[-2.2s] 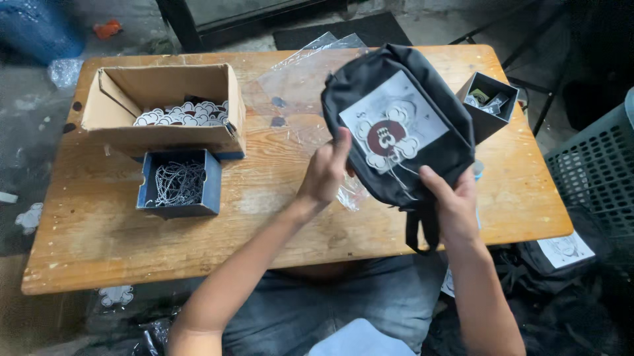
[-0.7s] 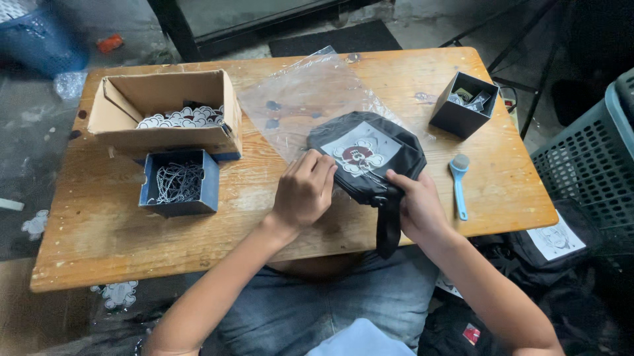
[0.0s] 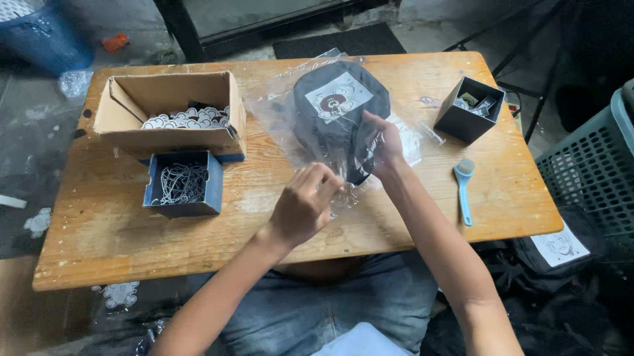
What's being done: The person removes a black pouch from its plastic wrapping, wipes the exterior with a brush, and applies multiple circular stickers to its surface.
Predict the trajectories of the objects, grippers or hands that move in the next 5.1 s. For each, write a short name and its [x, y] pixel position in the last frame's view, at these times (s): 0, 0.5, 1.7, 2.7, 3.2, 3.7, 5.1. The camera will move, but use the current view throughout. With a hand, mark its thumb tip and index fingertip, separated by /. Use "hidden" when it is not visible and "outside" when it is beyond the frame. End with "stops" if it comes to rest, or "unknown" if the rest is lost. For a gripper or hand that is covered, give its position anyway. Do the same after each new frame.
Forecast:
clear plastic bag: [332, 129] [328, 136] [330, 143] [335, 139] stops
left hand: [335, 186]/[338, 189] [309, 196]/[303, 186] [288, 207]/[277, 200] [422, 136]/[418, 126] [471, 117]/[477, 104] [454, 107]/[463, 103] [318, 153]/[325, 155]
right hand: [361, 112]/[364, 126] [340, 148]/[348, 150] [360, 192]/[367, 177] [486, 90]/[478, 91] [467, 105]/[466, 103] [464, 107]/[467, 99] [493, 94]/[489, 88]

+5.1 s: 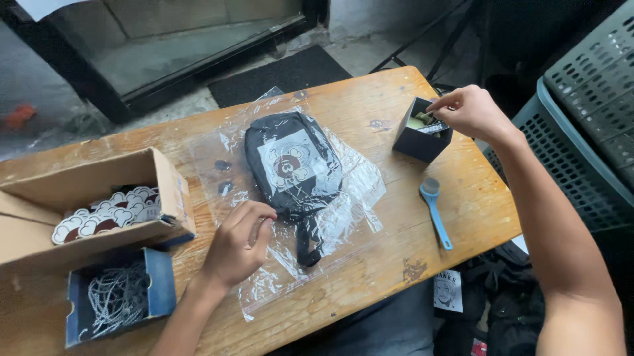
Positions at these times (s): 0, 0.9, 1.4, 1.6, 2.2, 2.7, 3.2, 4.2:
black pouch with white patch and tag: [292, 163] [292, 163] [282, 158] [283, 163] [288, 175] [288, 176] [298, 193] [299, 190]
clear plastic bag: [292, 193] [277, 185] [269, 193] [272, 190] [282, 207] [281, 202] [279, 198] [281, 197]
small gray packet: [430, 113] [294, 250] hidden hidden hidden hidden hidden hidden
left hand: [269, 220]/[277, 222] [280, 223]/[277, 224] [287, 234]/[288, 234] [276, 257]/[281, 241] [205, 309]/[227, 277] [226, 284]/[224, 286] [215, 253]/[211, 253] [221, 256]/[199, 238]
right hand: [434, 114]/[429, 108] [318, 277]/[295, 257] [257, 180]/[281, 152] [255, 198]/[278, 166] [385, 253]/[376, 249] [368, 234]/[366, 236] [363, 195]/[364, 194] [353, 193]/[358, 193]

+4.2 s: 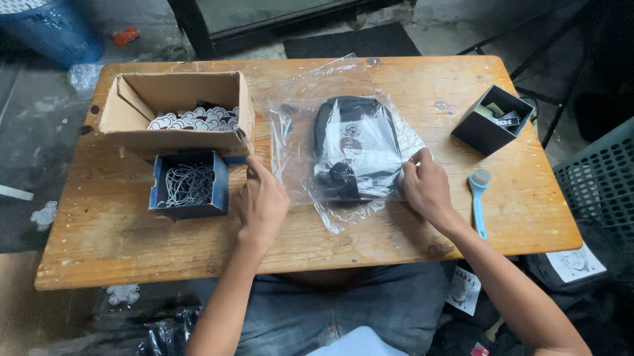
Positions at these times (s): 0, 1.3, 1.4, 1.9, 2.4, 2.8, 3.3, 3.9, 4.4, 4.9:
black pouch with white patch and tag: [357, 146] [353, 124] [381, 116] [261, 258] outside outside outside hidden hidden hidden
clear plastic bag: [339, 148] [336, 120] [365, 100] [259, 216] outside outside outside hidden hidden hidden
left hand: [275, 183]/[262, 163] [330, 170]/[330, 138] [289, 167]/[276, 138] [163, 319]/[114, 294] outside outside outside outside outside outside
right hand: [407, 163]/[410, 165] [372, 155]/[376, 131] [394, 137]/[404, 123] [364, 256]/[340, 215] outside outside outside [356, 322]/[345, 309] outside outside

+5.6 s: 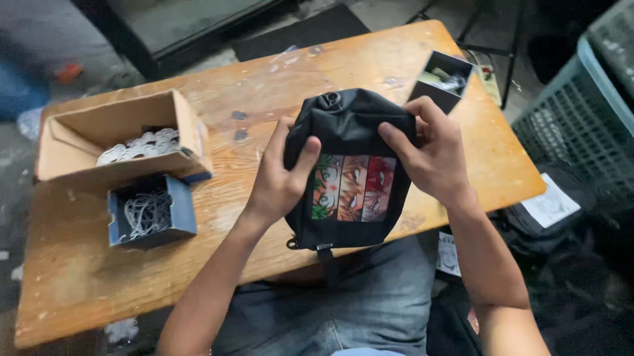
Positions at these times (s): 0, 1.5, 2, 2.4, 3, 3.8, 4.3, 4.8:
black pouch with colorful anime print: [350, 173] [308, 161] [310, 158] [308, 158] [306, 155] [306, 158] [300, 145] [301, 143]
light blue brush: hidden [411, 137] [300, 93] [290, 112] [332, 84] [303, 153] [340, 99] [331, 107]
left hand: [313, 142]/[313, 134] [267, 156]/[263, 157] [264, 161]/[261, 161] [261, 159]/[259, 160] [260, 158]/[259, 163] [258, 159]/[260, 163] [260, 159]/[251, 162] [259, 151]/[257, 150]
right hand: [383, 128]/[397, 120] [429, 155]/[425, 137] [311, 106]/[302, 96] [303, 121]/[294, 110] [341, 94]/[335, 88] [313, 152]/[306, 151] [347, 108]/[345, 103] [334, 126]/[344, 133]

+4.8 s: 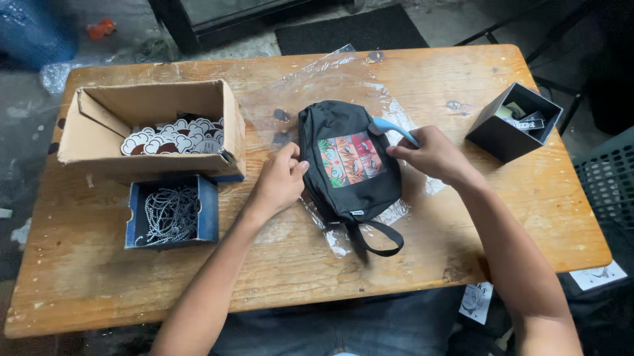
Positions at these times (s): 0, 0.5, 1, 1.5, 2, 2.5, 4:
black pouch with colorful anime print: [350, 162] [356, 159] [350, 149] [328, 150] [314, 138] [325, 142] [377, 143]
light blue brush: [396, 132] [398, 122] [412, 119] [397, 125] [376, 175] [419, 113] [449, 126]
left hand: [304, 164]/[301, 162] [310, 159]/[308, 158] [367, 202]/[355, 197] [348, 181]/[342, 183] [324, 164]/[319, 168] [339, 173]/[331, 174] [380, 178]/[371, 194]
right hand: [392, 151]/[401, 160] [393, 149]/[410, 147] [371, 166]/[409, 159] [371, 166]/[394, 156] [391, 171]/[399, 186] [442, 126]/[435, 154] [473, 165]/[445, 167]

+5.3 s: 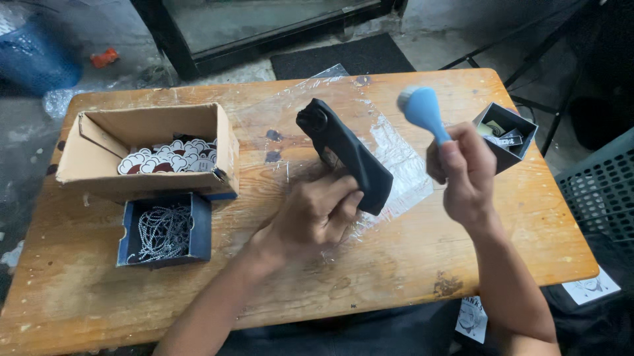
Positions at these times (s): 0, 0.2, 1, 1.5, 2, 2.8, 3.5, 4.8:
black pouch with colorful anime print: [347, 156] [354, 163] [335, 157] [347, 155] [345, 151] [355, 141] [360, 183] [356, 178]
light blue brush: [431, 119] [413, 163] [363, 196] [380, 154] [380, 194] [427, 183] [419, 158] [428, 117]
left hand: [359, 193]/[358, 200] [369, 203]/[370, 204] [333, 161]/[334, 161] [357, 185]/[355, 178] [347, 174]/[347, 175] [369, 209]/[364, 189] [366, 178]/[357, 196] [315, 146]/[320, 142]
right hand: [449, 144]/[433, 148] [388, 225]/[415, 183] [362, 232]/[365, 202] [380, 185]/[394, 178] [394, 207]/[399, 211] [377, 200]/[408, 200] [433, 175]/[435, 173] [423, 141]/[439, 146]

